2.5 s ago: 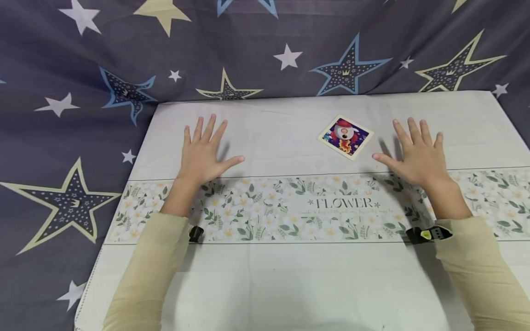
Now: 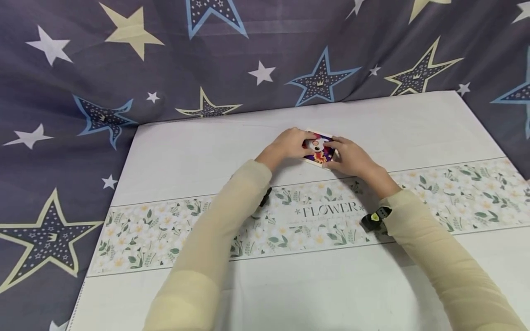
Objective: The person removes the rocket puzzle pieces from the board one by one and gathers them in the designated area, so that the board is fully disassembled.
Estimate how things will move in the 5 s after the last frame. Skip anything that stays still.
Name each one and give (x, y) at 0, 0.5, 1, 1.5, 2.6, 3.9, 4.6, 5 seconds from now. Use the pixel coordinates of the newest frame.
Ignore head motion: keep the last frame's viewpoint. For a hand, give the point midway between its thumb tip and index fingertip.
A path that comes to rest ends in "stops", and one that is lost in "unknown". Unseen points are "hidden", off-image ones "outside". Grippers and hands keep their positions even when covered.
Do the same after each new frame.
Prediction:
wooden puzzle board: (319, 149) (304, 156) (293, 166) (284, 179) (280, 200) stops
red corner puzzle piece: hidden hidden hidden (274, 168) (268, 189) stops
purple and white edge puzzle piece: (313, 143) (305, 147) (293, 156) (284, 167) (279, 188) stops
left hand: (311, 145) (293, 156) (283, 165) (274, 180) (270, 202) (263, 194) stops
right hand: (318, 154) (305, 162) (296, 171) (287, 183) (285, 205) (274, 210) stops

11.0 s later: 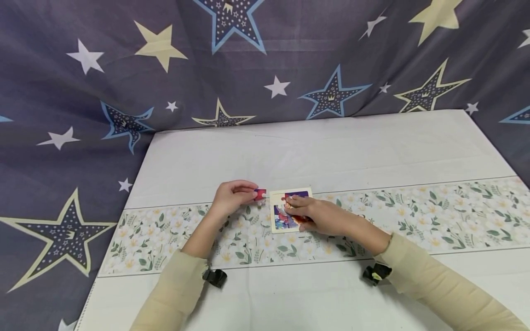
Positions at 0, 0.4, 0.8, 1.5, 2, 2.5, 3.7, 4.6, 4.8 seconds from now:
red corner puzzle piece: (260, 194) (240, 187) (218, 185) (211, 194) stops
left hand: (252, 190) (231, 184) (210, 181) (203, 189) (203, 191) (205, 187) (261, 182) (277, 192) (280, 194)

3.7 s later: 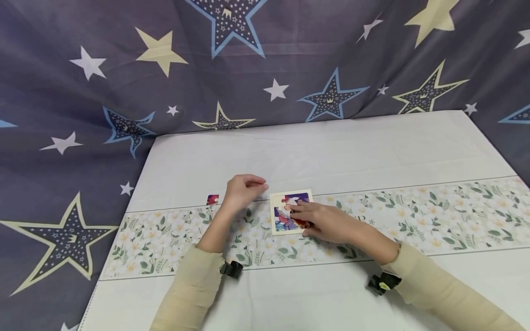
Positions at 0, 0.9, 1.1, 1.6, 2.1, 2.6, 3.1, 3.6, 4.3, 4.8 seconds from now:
purple and white edge puzzle piece: (291, 199) (291, 199) (291, 199) (291, 199) (291, 199) (291, 199) (291, 199) (293, 197) (289, 193) (274, 187)
left hand: (261, 184) (277, 194) (280, 196) (282, 197) (282, 197) (282, 194) (282, 195) (283, 196) (278, 192) (263, 185)

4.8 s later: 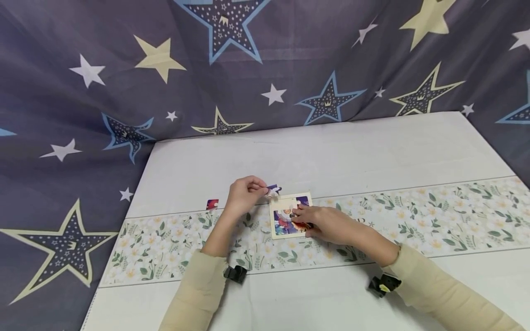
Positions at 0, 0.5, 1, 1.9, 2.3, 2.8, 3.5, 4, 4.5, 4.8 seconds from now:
purple and white edge puzzle piece: (273, 190) (259, 192) (242, 201) (232, 201) stops
left hand: (261, 188) (248, 190) (232, 196) (222, 197) (230, 192) (256, 190) (290, 203) (293, 205) (294, 203) (294, 197)

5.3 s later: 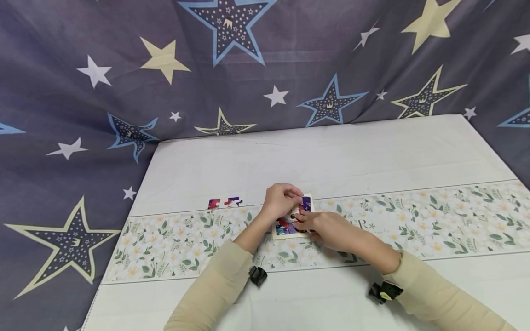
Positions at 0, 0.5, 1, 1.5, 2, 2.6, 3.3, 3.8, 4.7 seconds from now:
purple corner puzzle piece: (306, 202) (299, 196) (283, 199) (260, 198) (252, 199) stops
left hand: (296, 197) (289, 192) (274, 194) (252, 192) (244, 193) (250, 193) (273, 216) stops

